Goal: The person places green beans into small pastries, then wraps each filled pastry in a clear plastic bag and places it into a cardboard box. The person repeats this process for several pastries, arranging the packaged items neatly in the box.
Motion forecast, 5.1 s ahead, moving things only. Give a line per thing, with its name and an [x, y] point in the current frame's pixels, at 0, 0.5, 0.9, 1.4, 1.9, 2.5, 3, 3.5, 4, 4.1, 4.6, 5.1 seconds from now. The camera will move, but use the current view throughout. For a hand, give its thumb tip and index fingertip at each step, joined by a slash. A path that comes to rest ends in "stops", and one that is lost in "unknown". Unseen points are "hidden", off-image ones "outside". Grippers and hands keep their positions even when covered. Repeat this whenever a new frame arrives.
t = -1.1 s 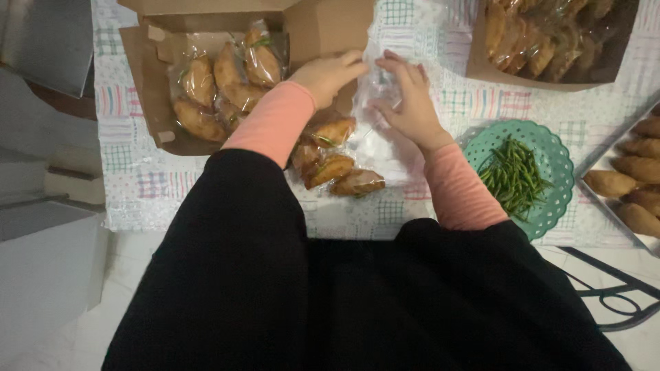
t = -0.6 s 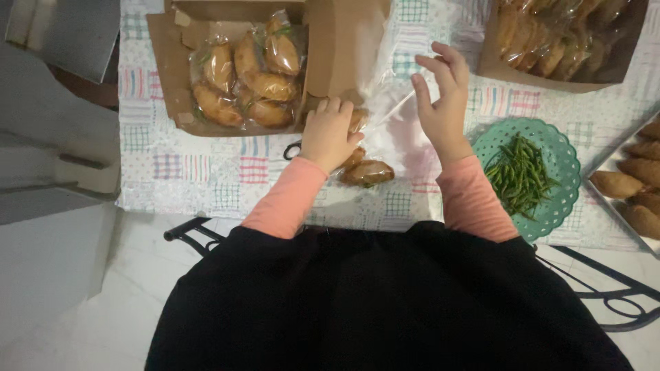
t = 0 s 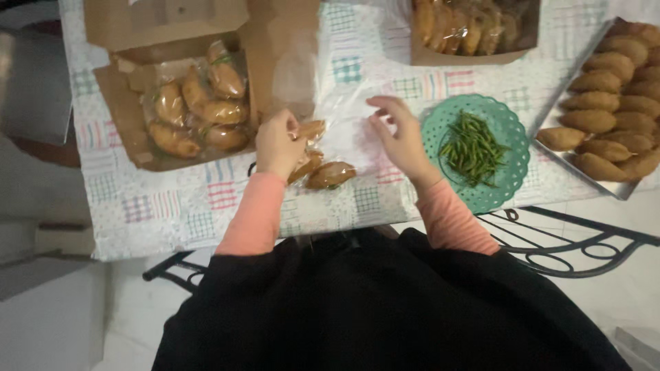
pastry with green chili in clear plastic bag: [307, 131] [315, 134] [308, 131] [317, 113] [327, 110] [338, 102] [369, 87] [381, 96] [381, 129] [380, 137] [371, 178] [370, 189]
left hand: [301, 136]/[294, 130] [312, 139]/[301, 133] [300, 132]/[293, 126] [319, 123]/[303, 104] [325, 135]/[306, 108] [316, 145]/[309, 126] [338, 97]/[337, 83] [331, 94]/[330, 92] [335, 135]/[330, 108] [328, 137]/[322, 119] [319, 186]/[316, 179] [303, 187]/[298, 164]
right hand: [372, 120]/[369, 104] [351, 139]/[346, 121] [347, 129]/[343, 103] [332, 126]/[329, 100] [335, 118]/[328, 108] [355, 95]/[344, 96] [384, 80]/[365, 77] [398, 92]/[374, 83] [398, 126]/[373, 114] [396, 133]/[371, 118] [389, 180]/[358, 159] [385, 201]/[363, 183]

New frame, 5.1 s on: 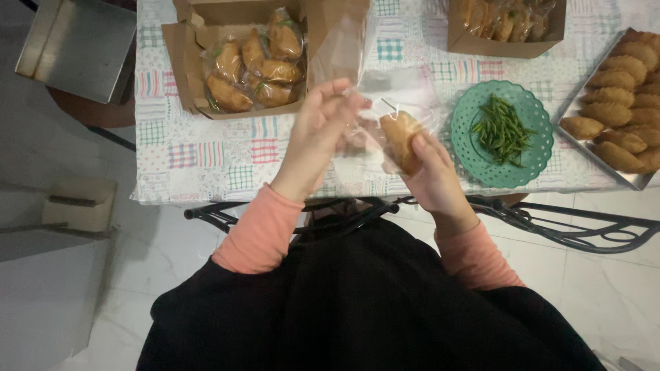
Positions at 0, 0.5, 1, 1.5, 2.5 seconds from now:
pastry with green chili in clear plastic bag: [400, 139] [398, 135] [392, 120] [461, 86] [504, 48]
left hand: [355, 110]/[351, 92] [366, 136]/[364, 120] [392, 129]/[379, 106] [450, 87]/[442, 78] [493, 85]/[486, 51]
right hand: [418, 140]/[397, 129] [401, 146]/[407, 121] [391, 157]/[400, 120] [464, 108]/[459, 78] [499, 67]/[497, 37]

